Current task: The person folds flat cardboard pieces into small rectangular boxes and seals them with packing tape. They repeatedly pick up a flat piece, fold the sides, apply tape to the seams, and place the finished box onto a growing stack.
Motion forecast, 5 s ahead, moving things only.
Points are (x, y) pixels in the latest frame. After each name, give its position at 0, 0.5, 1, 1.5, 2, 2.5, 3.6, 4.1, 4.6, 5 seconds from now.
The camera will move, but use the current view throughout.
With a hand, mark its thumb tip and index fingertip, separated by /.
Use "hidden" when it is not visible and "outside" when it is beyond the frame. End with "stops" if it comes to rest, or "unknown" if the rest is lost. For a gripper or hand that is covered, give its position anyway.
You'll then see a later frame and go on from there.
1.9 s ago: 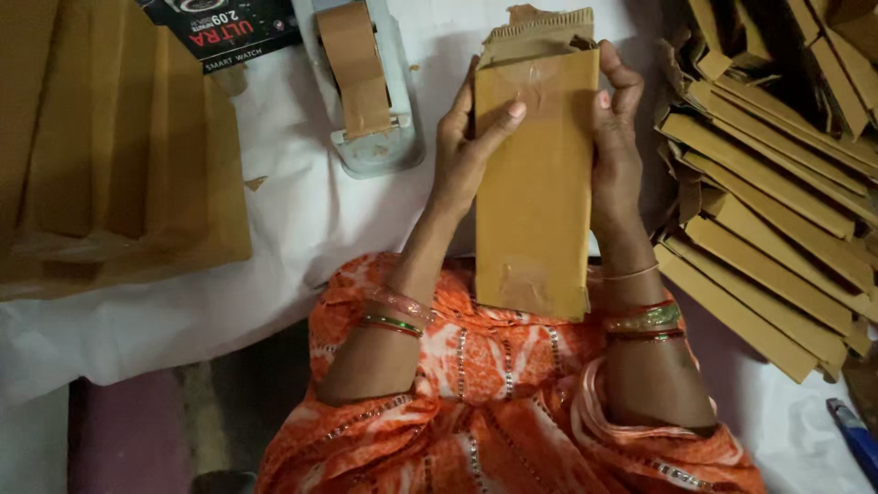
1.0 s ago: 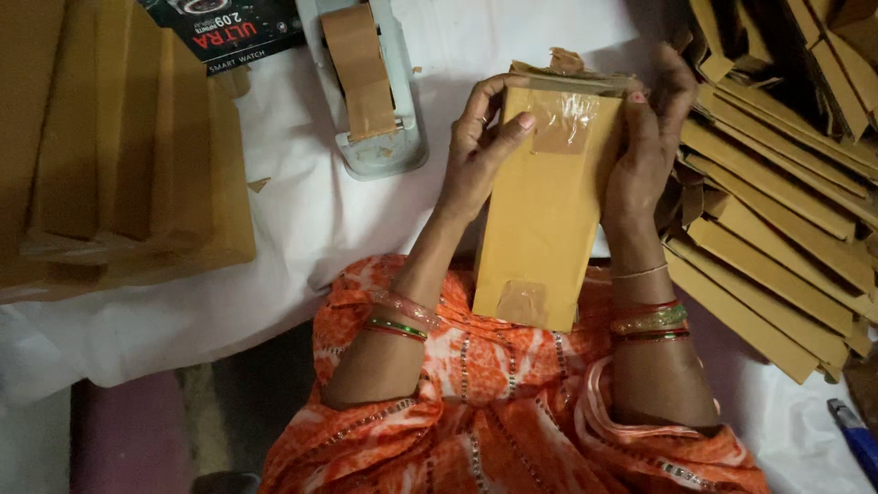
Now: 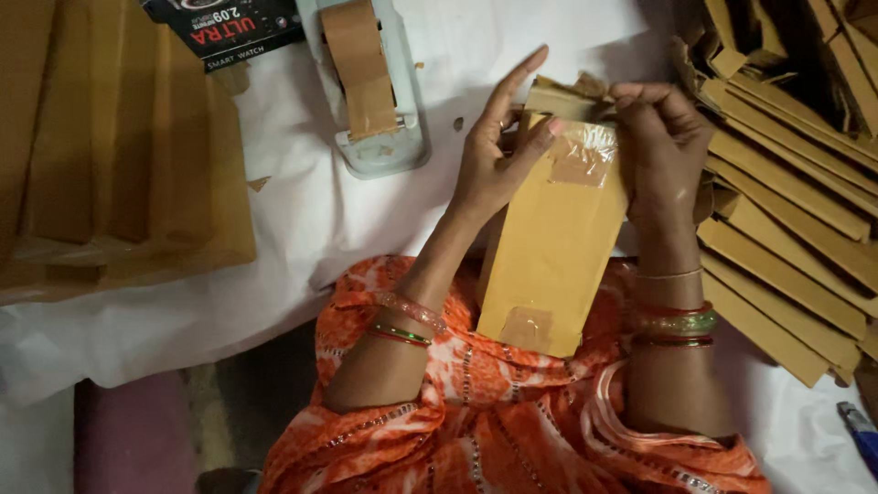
small brown cardboard box: (551, 231) (548, 236) (548, 236) (547, 238) (548, 236) (528, 228) (517, 241) (510, 241) (541, 222) (547, 187)
left hand: (557, 126)/(536, 63) (551, 126)/(563, 112) (553, 127)/(557, 104) (547, 131)/(551, 123) (542, 124)/(548, 101) (508, 105)/(527, 91) (478, 118)/(515, 120) (497, 101)/(503, 120) (503, 114)/(503, 100) (486, 127)/(507, 138)
right hand: (627, 99)/(624, 91) (608, 103)/(588, 99) (589, 98)/(621, 82) (601, 106)/(594, 101) (593, 112)/(590, 108) (616, 98)/(586, 126) (587, 113)/(564, 137) (535, 129)/(536, 128) (603, 108)/(586, 68) (551, 172)/(559, 123)

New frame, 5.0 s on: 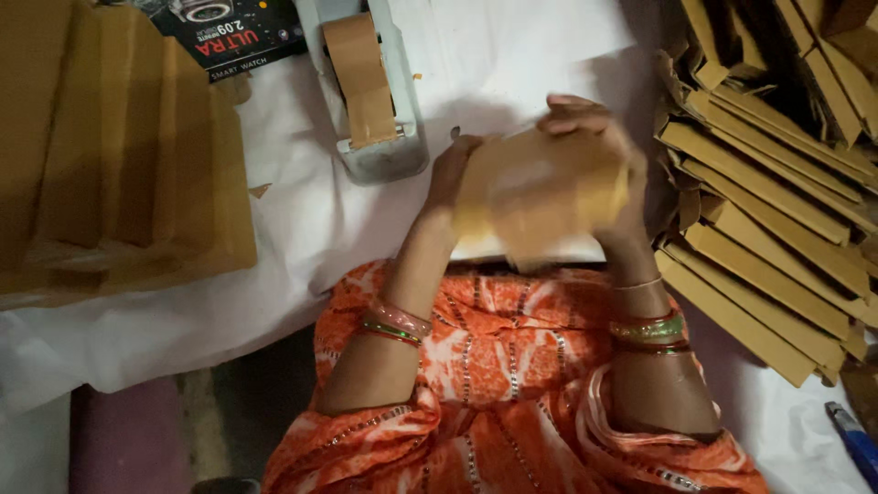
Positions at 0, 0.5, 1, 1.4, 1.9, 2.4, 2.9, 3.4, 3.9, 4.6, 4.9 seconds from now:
small brown cardboard box: (542, 192) (580, 91) (574, 88) (585, 84) (544, 119) (576, 133) (581, 135) (569, 143) (555, 150) stops
left hand: (482, 133)/(503, 143) (377, 154)/(400, 148) (331, 177)/(328, 154) (376, 165)/(349, 137) (508, 117)/(484, 65) (512, 109)/(536, 94) (510, 106)/(529, 88) (522, 112)/(523, 74) (534, 116)/(533, 92) (530, 117)/(530, 107) (551, 142)/(533, 115)
right hand: (546, 178)/(553, 129) (594, 114)/(623, 95) (599, 133)/(619, 124) (618, 120)/(623, 116) (557, 144)/(622, 64) (651, 132)/(650, 114) (693, 128)/(668, 137) (647, 129)/(642, 104) (617, 120)/(634, 111) (616, 121)/(623, 128) (607, 137)/(624, 132)

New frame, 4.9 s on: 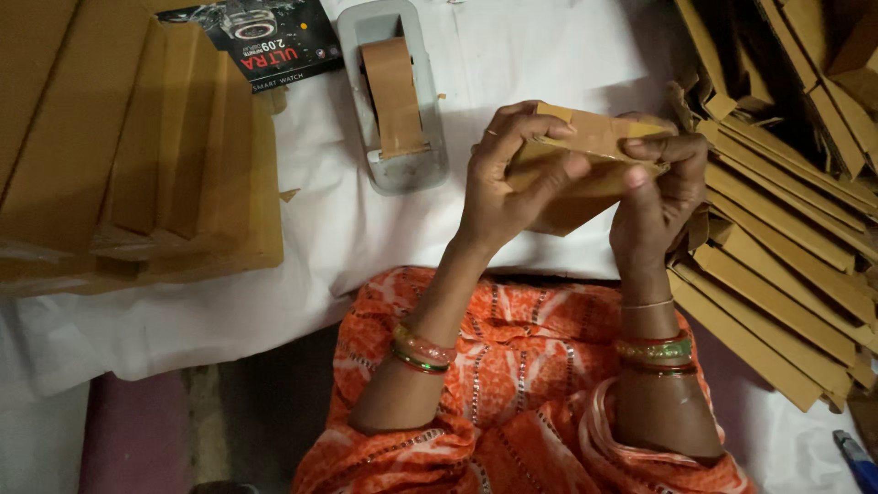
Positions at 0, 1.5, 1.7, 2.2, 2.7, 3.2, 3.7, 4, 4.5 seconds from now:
small brown cardboard box: (583, 165) (589, 151) (585, 153) (591, 151) (526, 177) (535, 159) (549, 163) (555, 172) (551, 165)
strip of brown packing tape: hidden hidden hidden hidden (407, 136) (395, 111) (402, 112) (422, 131) (395, 147)
left hand: (579, 163)/(563, 137) (502, 125)/(502, 146) (549, 165)/(517, 102) (577, 174)/(555, 117) (464, 268)/(472, 185) (468, 269)/(480, 200) (468, 273)/(484, 205) (461, 270)/(480, 206) (457, 269)/(477, 208)
right hand: (632, 161)/(647, 157) (610, 169)/(636, 117) (595, 172)/(623, 114) (574, 198)/(627, 156) (414, 162)/(434, 161) (410, 126)/(418, 114) (406, 114)/(412, 118) (447, 115)/(438, 93) (404, 142)/(419, 163)

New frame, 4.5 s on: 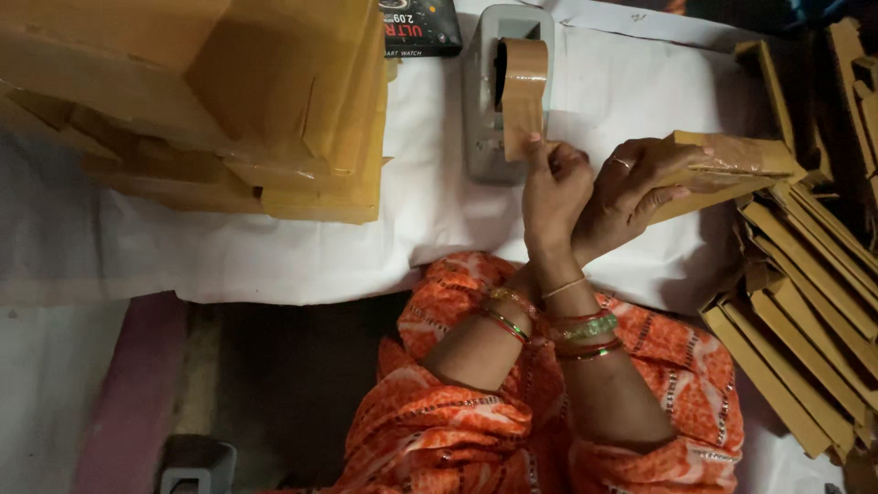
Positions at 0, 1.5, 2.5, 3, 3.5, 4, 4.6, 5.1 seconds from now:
small brown cardboard box: (713, 173) (731, 178) (742, 180) (744, 183) (742, 182) (733, 185) (725, 194) (726, 194)
strip of brown packing tape: (521, 140) (705, 215) (745, 188) (742, 188) (741, 191) (733, 185) (724, 191) (728, 191)
left hand: (596, 249)/(612, 203) (694, 199)/(707, 161) (721, 204)/(700, 168) (706, 182)/(690, 179) (716, 184)/(699, 173) (707, 173)/(701, 161) (725, 212)/(726, 176) (717, 203)/(726, 171)
right hand: (534, 137)/(536, 160) (719, 215)/(701, 230) (751, 194)/(742, 202) (741, 183)/(753, 200) (730, 192)/(771, 208) (788, 212)/(812, 208) (726, 206)/(745, 188) (733, 204)/(750, 192)

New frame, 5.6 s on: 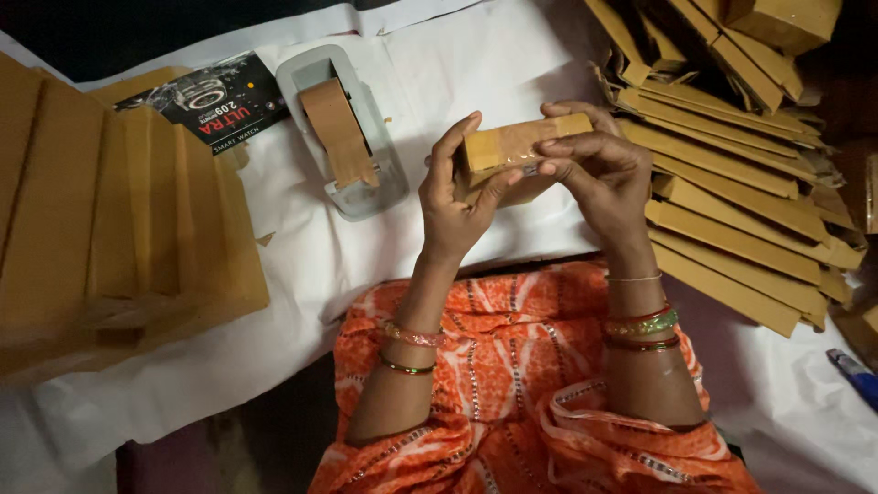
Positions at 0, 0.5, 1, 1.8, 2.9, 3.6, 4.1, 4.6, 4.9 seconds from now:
small brown cardboard box: (525, 156) (533, 165) (493, 174) (499, 197) (506, 195) (498, 194) (497, 197) (501, 190) (503, 193)
left hand: (517, 172)/(470, 119) (498, 194)/(477, 163) (425, 205)/(440, 182) (436, 206)/(440, 189) (445, 196)/(447, 182) (440, 195)/(443, 182) (439, 195)/(441, 181) (434, 192)/(440, 178) (439, 193)/(446, 180)
right hand: (538, 166)/(545, 150) (542, 178)/(555, 144) (532, 201)/(531, 167) (590, 162)/(584, 140) (607, 161)/(601, 139) (595, 165)/(577, 146) (552, 191)/(570, 140) (565, 188)/(582, 137) (560, 184)/(568, 143)

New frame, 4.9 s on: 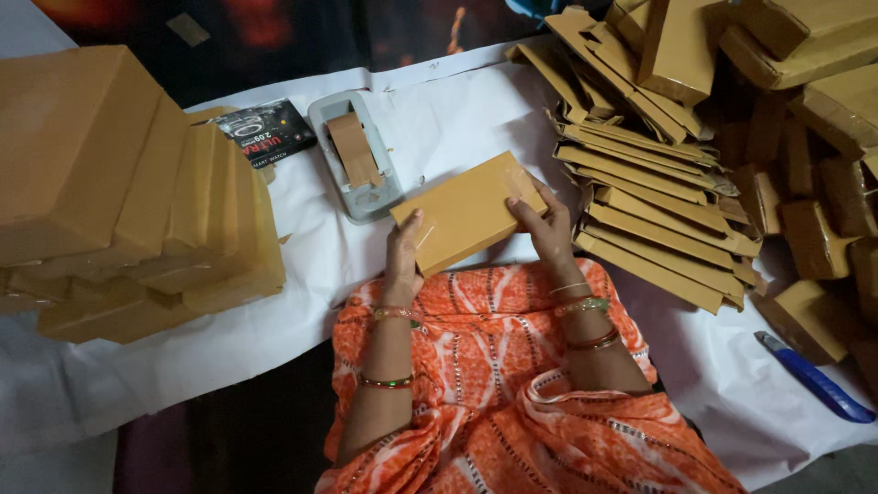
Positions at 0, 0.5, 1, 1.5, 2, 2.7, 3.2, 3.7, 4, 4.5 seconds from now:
small brown cardboard box: (469, 213) (465, 207) (462, 200) (500, 173) (743, 22) (678, 35) (678, 41) hidden hidden hidden
left hand: (417, 212)/(423, 206) (411, 209)/(414, 209) (406, 209)/(412, 210) (433, 212)/(416, 196) (450, 219)/(435, 205) (452, 224)/(438, 208) (458, 222)/(446, 207) (463, 224)/(451, 204) (465, 225)/(453, 205) (456, 221)/(444, 203)
right hand: (512, 201)/(518, 173) (516, 198)/(526, 165) (522, 191)/(526, 164) (566, 162)/(595, 131) outside (660, 86)/(702, 51) (679, 71)/(704, 57) (685, 51)/(698, 39) (633, 76)/(637, 75) (583, 138)/(602, 121)

